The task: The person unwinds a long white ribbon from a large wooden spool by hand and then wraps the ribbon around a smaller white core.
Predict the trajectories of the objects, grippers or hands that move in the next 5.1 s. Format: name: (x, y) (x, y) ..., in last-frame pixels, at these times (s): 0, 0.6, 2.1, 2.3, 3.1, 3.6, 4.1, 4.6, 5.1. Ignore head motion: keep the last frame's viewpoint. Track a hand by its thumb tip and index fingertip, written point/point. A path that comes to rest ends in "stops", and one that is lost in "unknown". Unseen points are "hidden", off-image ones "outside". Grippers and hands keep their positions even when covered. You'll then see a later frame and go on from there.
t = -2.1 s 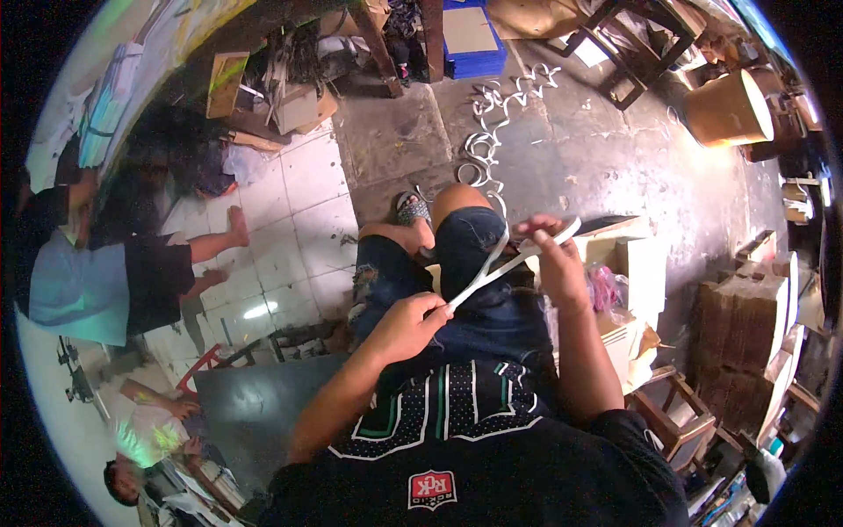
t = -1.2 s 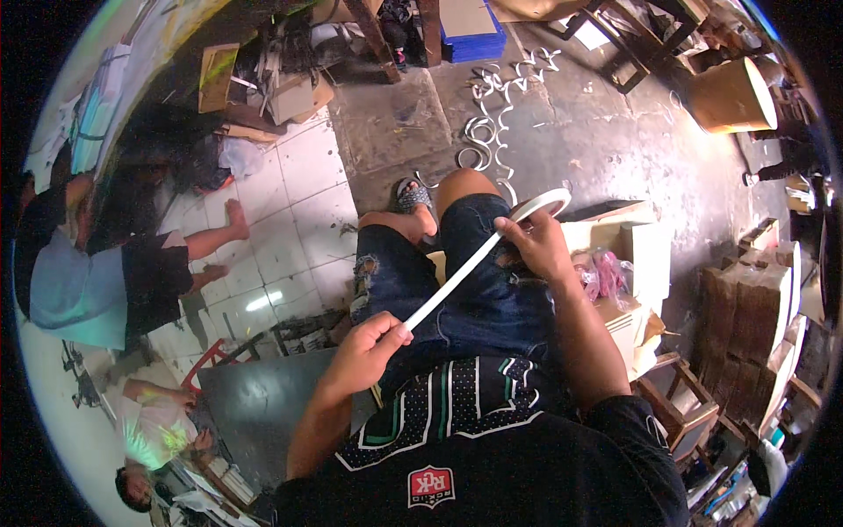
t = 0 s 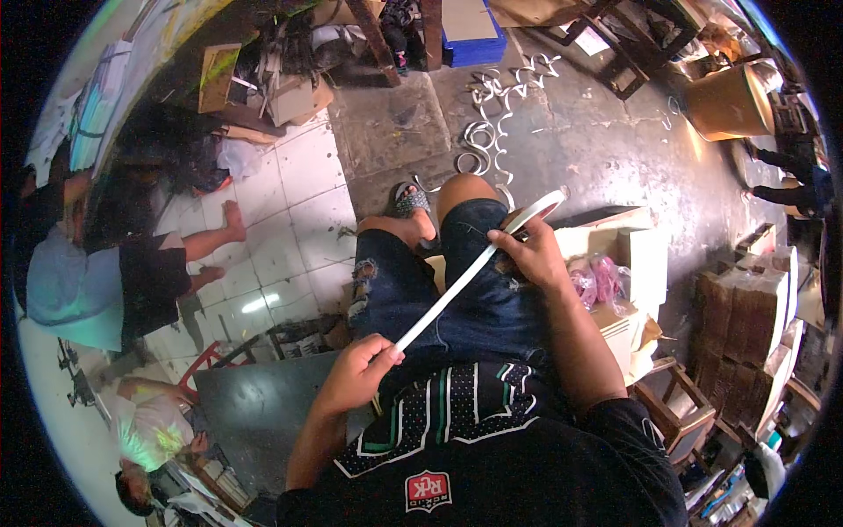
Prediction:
white tape roll: (537, 209) (537, 196) (527, 189) (527, 189) (526, 188) (524, 188) (521, 186) (533, 175) (515, 208)
long white ribbon: (447, 296) (445, 301) (438, 308) (436, 311) (434, 309) (435, 309) (432, 309) (462, 242) (413, 319)
left hand: (396, 349)/(396, 354) (383, 370)/(384, 375) (372, 387)/(373, 397) (369, 388)/(373, 397) (367, 385)/(372, 394) (366, 387)/(372, 394) (365, 387)/(370, 394) (417, 284)/(422, 296) (345, 387)/(345, 390)
right hand: (495, 231)/(503, 229) (516, 204)/(514, 202) (498, 216)/(504, 207) (498, 217)/(503, 209) (498, 216)/(505, 208) (497, 215)/(504, 206) (497, 214)/(502, 205) (512, 183)/(523, 181) (479, 237)/(491, 226)

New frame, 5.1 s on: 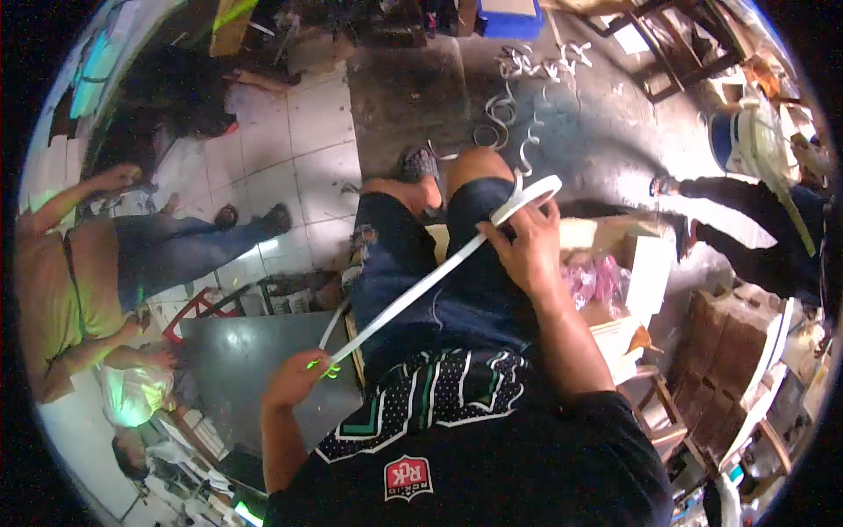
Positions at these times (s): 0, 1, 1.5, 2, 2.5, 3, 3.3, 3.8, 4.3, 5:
white tape roll: (528, 199) (534, 193) (559, 185) (538, 175) (533, 171) (534, 169) (534, 168) (530, 165) (530, 162) (538, 185)
long white ribbon: (408, 296) (467, 254) (467, 254) (458, 262) (453, 266) (454, 267) (454, 267) (448, 271) (450, 268) (437, 276)
left hand: (330, 357)/(330, 358) (430, 287)/(424, 289) (418, 304)/(412, 308) (410, 322)/(404, 325) (402, 329)/(398, 333) (402, 334)/(398, 337) (402, 335)/(398, 338) (396, 338)/(392, 341) (393, 341)/(391, 343) (368, 338)/(366, 340)
right hand: (486, 223)/(500, 214) (507, 209)/(507, 199) (523, 195)/(519, 185) (506, 198)/(513, 186) (506, 195)/(512, 188) (507, 191)/(514, 183) (507, 192)/(514, 184) (501, 196)/(512, 183) (506, 184)/(507, 171) (509, 207)/(517, 195)

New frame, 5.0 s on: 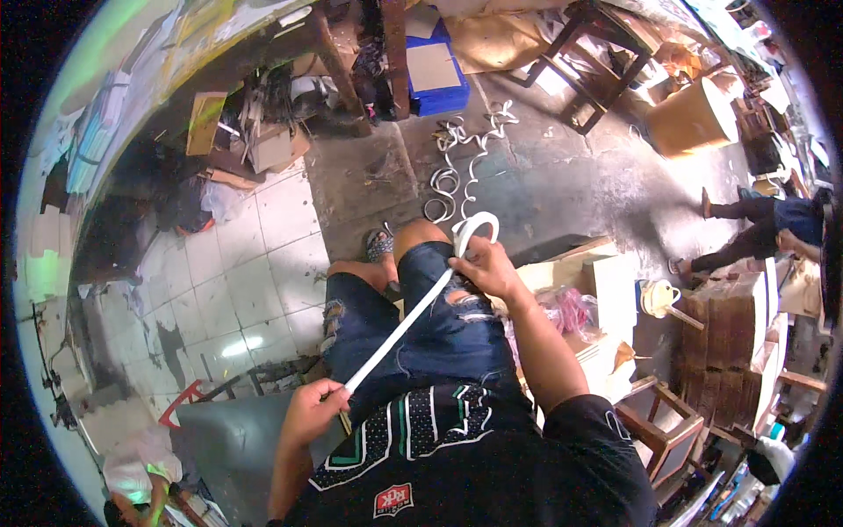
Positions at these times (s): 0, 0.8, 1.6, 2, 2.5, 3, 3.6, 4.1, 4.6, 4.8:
white tape roll: (477, 235) (470, 230) (471, 224) (482, 234) (487, 246) (507, 251) (516, 241) (512, 217) (521, 228) (519, 224)
long white ribbon: (400, 329) (404, 331) (389, 341) (376, 344) (362, 338) (375, 335) (386, 325) (396, 313) stops
left hand: (347, 390)/(347, 394) (345, 405)/(347, 410) (328, 418)/(329, 423) (306, 417)/(309, 425) (284, 405)/(287, 412) (291, 396)/(291, 404) (301, 386)/(301, 392) (319, 374)/(320, 380) (311, 370)/(312, 380) (304, 361)/(305, 372)
right hand: (455, 260)/(461, 248) (461, 246)/(454, 242) (450, 252)/(451, 242) (449, 256)/(461, 244) (448, 257)/(463, 250) (468, 259)/(479, 253) (481, 246)/(495, 243) (481, 228)/(492, 226) (488, 235)/(499, 231) (486, 233)/(500, 228)

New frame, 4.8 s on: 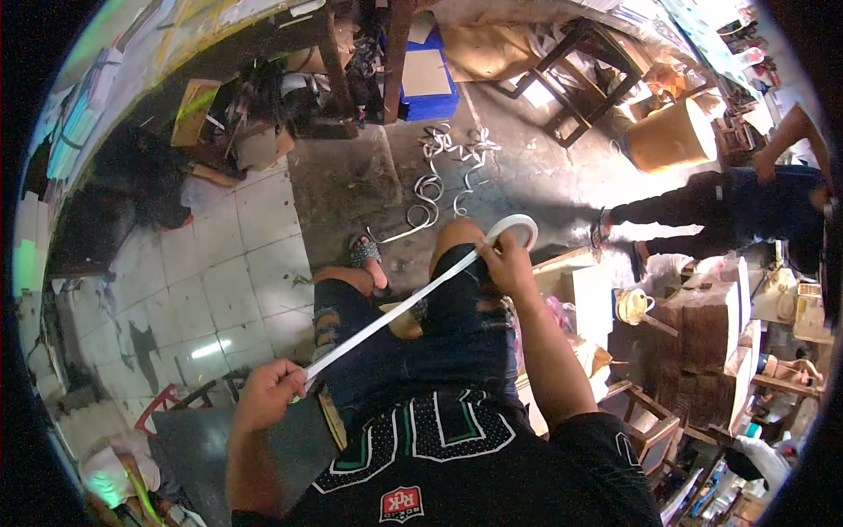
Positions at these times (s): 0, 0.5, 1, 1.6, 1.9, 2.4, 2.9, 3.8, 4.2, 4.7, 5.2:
white tape roll: (512, 235) (509, 238) (507, 235) (498, 243) (485, 257) (512, 242) (490, 222) (498, 238) (498, 241) (495, 237) (495, 229)
long white ribbon: (391, 315) (392, 319) (393, 320) (386, 324) (398, 333) (446, 293) (423, 294) (413, 305) stops
left hand: (301, 372)/(302, 382) (306, 379)/(305, 390) (311, 383)/(310, 393) (312, 380)/(311, 385) (357, 348)/(343, 322) (415, 319)/(415, 328) (380, 348)/(385, 353) (360, 352)/(359, 362) (361, 352)/(361, 363) (361, 357)/(360, 366) (355, 368)/(355, 376)
right hand: (481, 242)/(492, 237) (479, 244)/(492, 242) (477, 242)/(491, 239) (470, 254)/(479, 250) (450, 272)/(462, 262) (490, 248)/(493, 209) (466, 233)/(465, 236) (459, 247)/(474, 245) (459, 247)/(472, 247) (458, 249)/(473, 244) (468, 234)/(474, 237)

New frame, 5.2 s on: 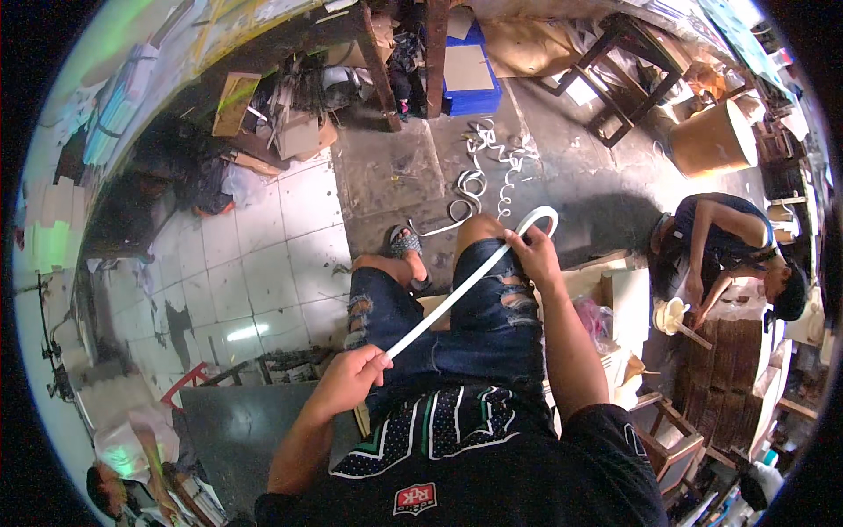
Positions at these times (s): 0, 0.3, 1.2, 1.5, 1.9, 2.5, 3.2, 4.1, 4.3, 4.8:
white tape roll: (536, 225) (534, 223) (535, 225) (534, 226) (536, 228) (536, 232) (523, 222) (518, 236) (514, 233) (523, 230)
long white ribbon: (449, 300) (449, 299) (448, 301) (448, 302) (462, 280) (433, 300) (428, 326) (412, 345) (427, 339) (472, 286)
right hand: (509, 229)/(514, 232) (511, 226)/(513, 230) (509, 229)/(510, 229) (509, 230)/(511, 232) (508, 226)/(517, 230) (502, 236)/(514, 235) (499, 231)/(505, 234) (488, 256)/(500, 248) (482, 255)/(497, 246) (506, 234)/(501, 233)

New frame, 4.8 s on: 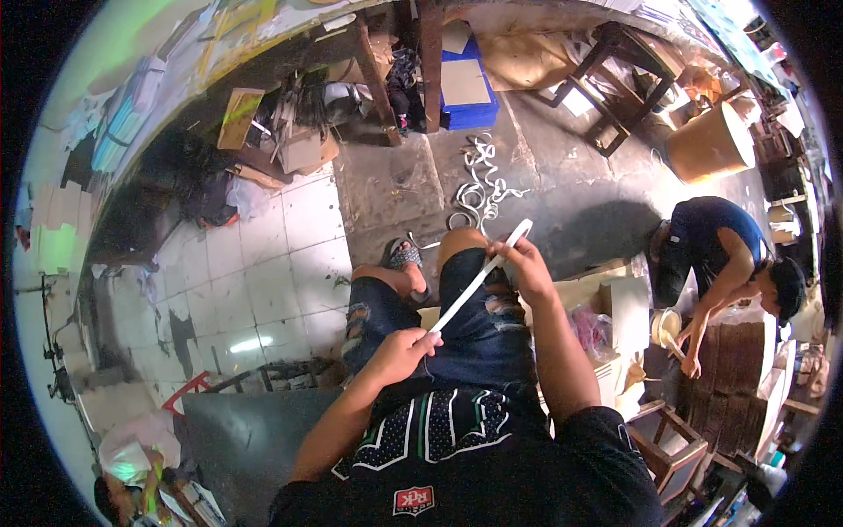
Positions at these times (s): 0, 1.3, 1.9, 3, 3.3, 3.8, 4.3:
white tape roll: (514, 240) (511, 233) (509, 230) (495, 277) (494, 269) (507, 333) (506, 334)
long white ribbon: (465, 295) (450, 307) (444, 315) (420, 354) (452, 316) (460, 340) (457, 344)
left hand: (433, 335)/(433, 341) (406, 359)/(408, 361) (402, 372)/(404, 374) (371, 400)/(369, 389) (447, 329)/(438, 318) (436, 346)/(435, 340) (431, 359)/(433, 351)
right hand: (496, 244)/(492, 243) (493, 247)/(492, 235) (485, 251)/(493, 238) (466, 295)/(474, 284) (464, 295)/(477, 278) (520, 327)/(521, 318) (647, 187)/(638, 182)

